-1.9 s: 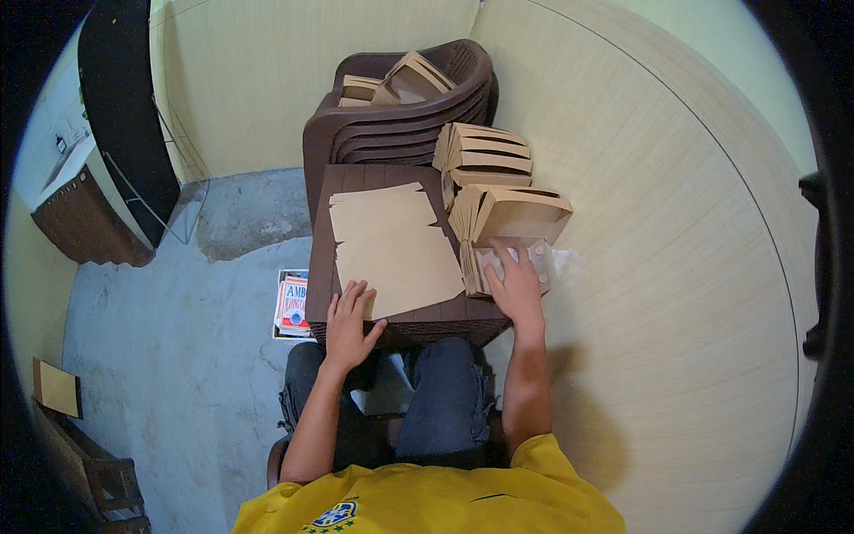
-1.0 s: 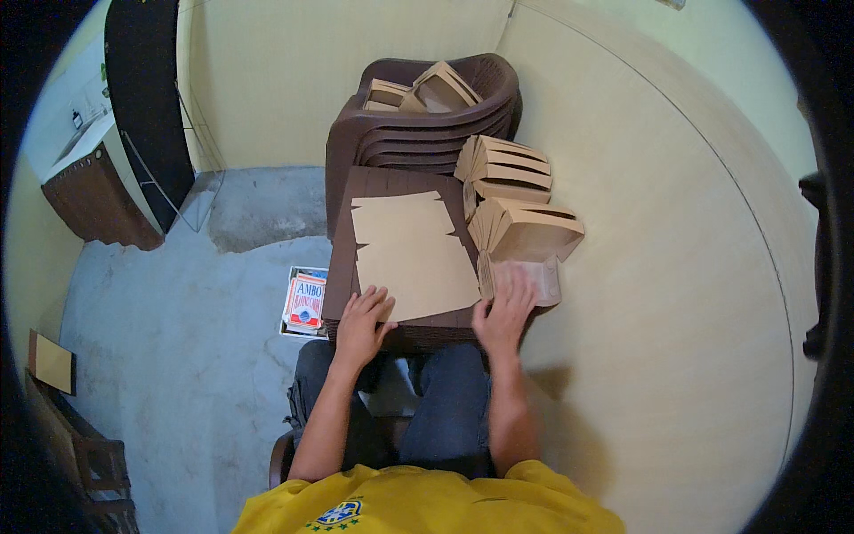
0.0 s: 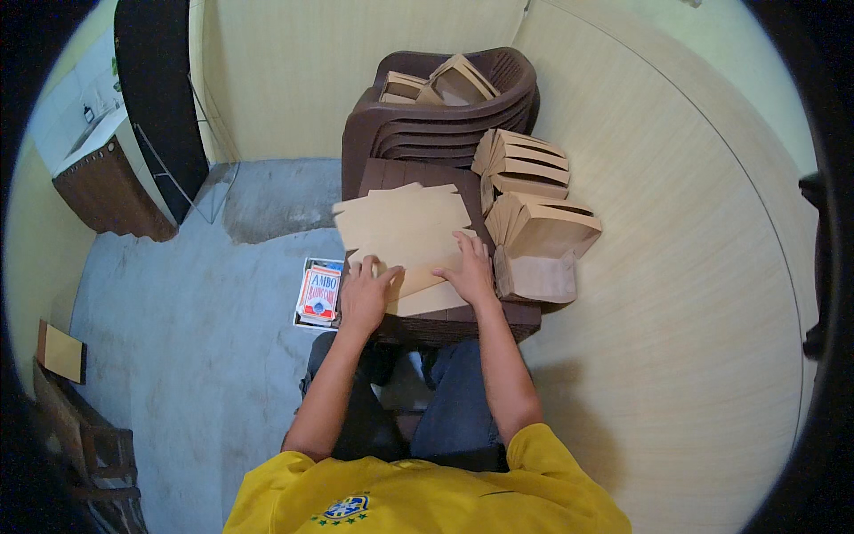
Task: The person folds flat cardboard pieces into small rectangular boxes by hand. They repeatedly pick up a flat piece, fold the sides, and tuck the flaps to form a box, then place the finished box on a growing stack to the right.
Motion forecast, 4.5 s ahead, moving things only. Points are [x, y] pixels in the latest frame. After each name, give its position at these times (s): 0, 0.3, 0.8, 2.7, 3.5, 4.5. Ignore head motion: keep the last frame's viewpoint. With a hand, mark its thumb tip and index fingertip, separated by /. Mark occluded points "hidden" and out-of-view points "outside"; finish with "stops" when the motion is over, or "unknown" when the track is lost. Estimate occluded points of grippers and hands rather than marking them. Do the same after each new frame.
flat brown cardboard box blank: [404, 242] [374, 277] [374, 274] [383, 276] [370, 266] [390, 242]
left hand: [386, 280]/[394, 268] [423, 298]/[420, 286] [418, 278]/[420, 257] [444, 292]/[436, 268] [431, 303]/[426, 272] [426, 280]/[428, 270]
right hand: [433, 268]/[454, 238] [424, 248]/[454, 223] [430, 275]/[449, 277] [456, 297]/[470, 273] [445, 270]/[452, 253] [436, 303]/[447, 271]

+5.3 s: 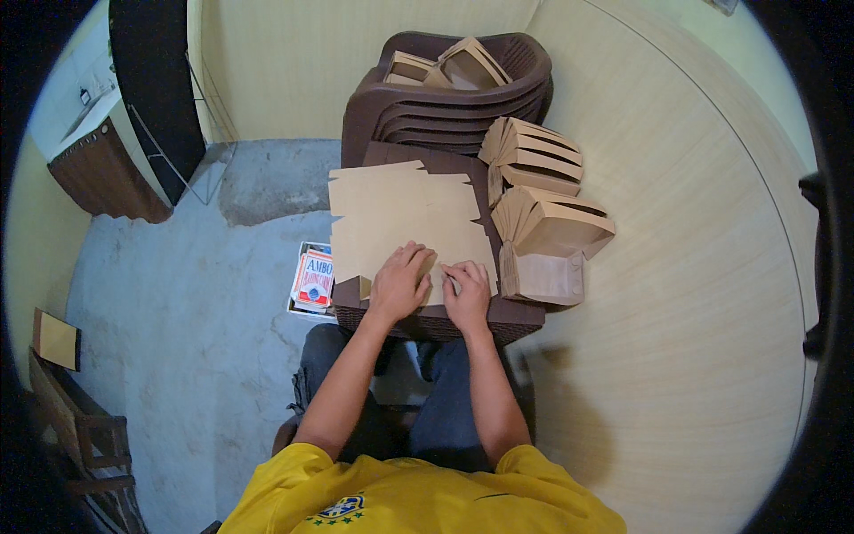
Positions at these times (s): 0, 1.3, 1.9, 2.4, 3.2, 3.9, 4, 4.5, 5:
flat brown cardboard box blank: [390, 232] [389, 232] [390, 233] [393, 238] [388, 239] [387, 238] [390, 244] [389, 253] [387, 253]
left hand: [426, 276]/[430, 251] [436, 278]/[427, 264] [433, 278]/[428, 259] [433, 275]/[428, 253] [424, 266]/[421, 249] [418, 258]/[415, 243] [416, 259]/[413, 246] [423, 262]/[418, 236] [424, 261]/[415, 228]
right hand: [443, 280]/[446, 269] [445, 275]/[459, 274] [445, 257]/[462, 264] [445, 245]/[456, 239] [419, 257]/[451, 225] [429, 238]/[449, 219] [444, 236]/[465, 216] [437, 232]/[456, 219] [424, 231]/[425, 227]

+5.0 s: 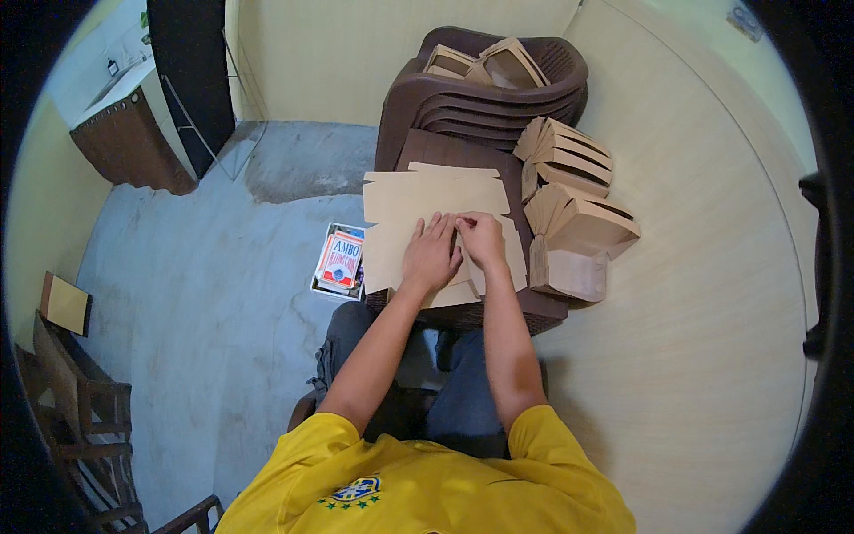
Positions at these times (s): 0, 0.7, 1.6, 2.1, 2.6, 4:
flat brown cardboard box blank: [420, 238] [418, 238] [418, 257] stops
left hand: [456, 247]/[450, 216] [456, 247]/[446, 216] [455, 247]/[449, 233] [448, 232]/[446, 208] [453, 221]/[454, 200] [458, 225]/[449, 194]
right hand: [458, 219]/[459, 215] [462, 233]/[469, 227] [461, 222]/[480, 222] [463, 220]/[474, 210] [461, 231]/[465, 224] [466, 215]/[482, 183]

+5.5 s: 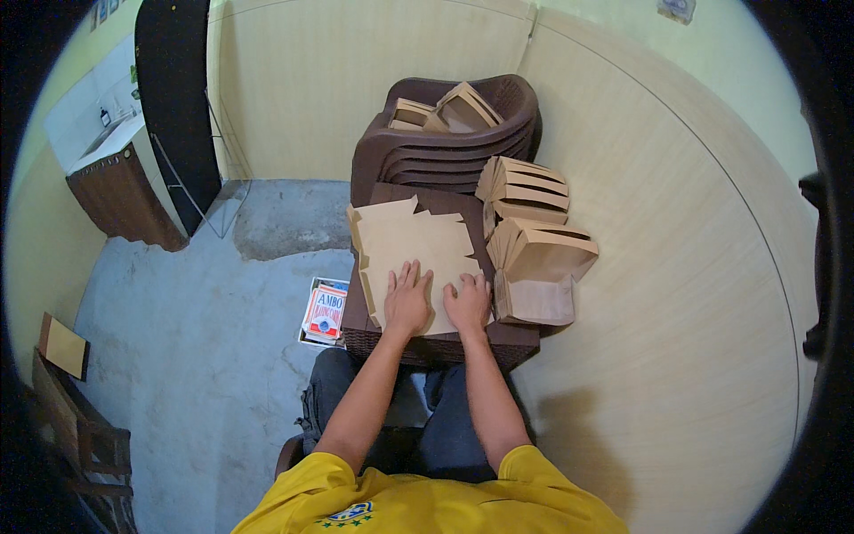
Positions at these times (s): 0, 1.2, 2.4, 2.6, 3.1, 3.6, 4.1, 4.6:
left hand: [427, 294]/[428, 270] [437, 292]/[430, 270] [440, 293]/[429, 270] stops
right hand: [452, 285]/[464, 279] [443, 295]/[466, 290] [458, 298]/[461, 285] [456, 307]/[454, 289] [468, 309]/[466, 292] [457, 306]/[463, 301] stops

